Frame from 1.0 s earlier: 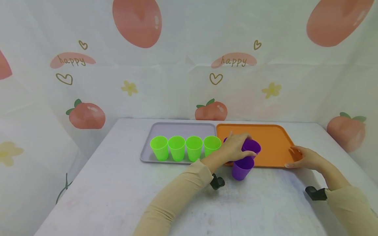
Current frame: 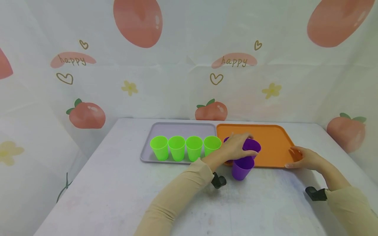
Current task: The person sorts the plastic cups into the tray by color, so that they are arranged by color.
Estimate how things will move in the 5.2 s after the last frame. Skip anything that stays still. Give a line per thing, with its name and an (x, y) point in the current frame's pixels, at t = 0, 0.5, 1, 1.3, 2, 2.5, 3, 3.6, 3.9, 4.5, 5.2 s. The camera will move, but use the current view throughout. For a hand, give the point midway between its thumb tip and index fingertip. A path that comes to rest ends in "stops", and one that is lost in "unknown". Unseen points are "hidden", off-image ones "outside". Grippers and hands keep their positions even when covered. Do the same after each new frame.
purple plastic cup: (242, 168) (242, 168) (242, 168) (242, 168) (242, 168) (243, 167) (244, 168) (243, 168) (244, 168) (245, 167) (253, 165)
left hand: (255, 146) (249, 150) (240, 162) (238, 165) (241, 167) (243, 170) (246, 167) (246, 166) (246, 167) (247, 166) (255, 165)

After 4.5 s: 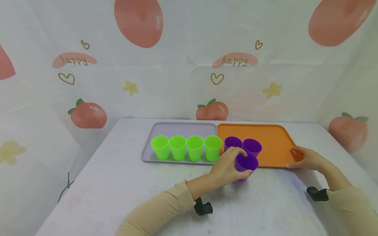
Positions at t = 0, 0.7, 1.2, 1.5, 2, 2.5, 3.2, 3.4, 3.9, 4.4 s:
purple plastic cup: (246, 167) (254, 165) (265, 163) (270, 158) (274, 152) (274, 149) (271, 153) stops
left hand: (248, 165) (256, 165) (267, 163) (271, 158) (277, 151) (276, 147) (273, 150) stops

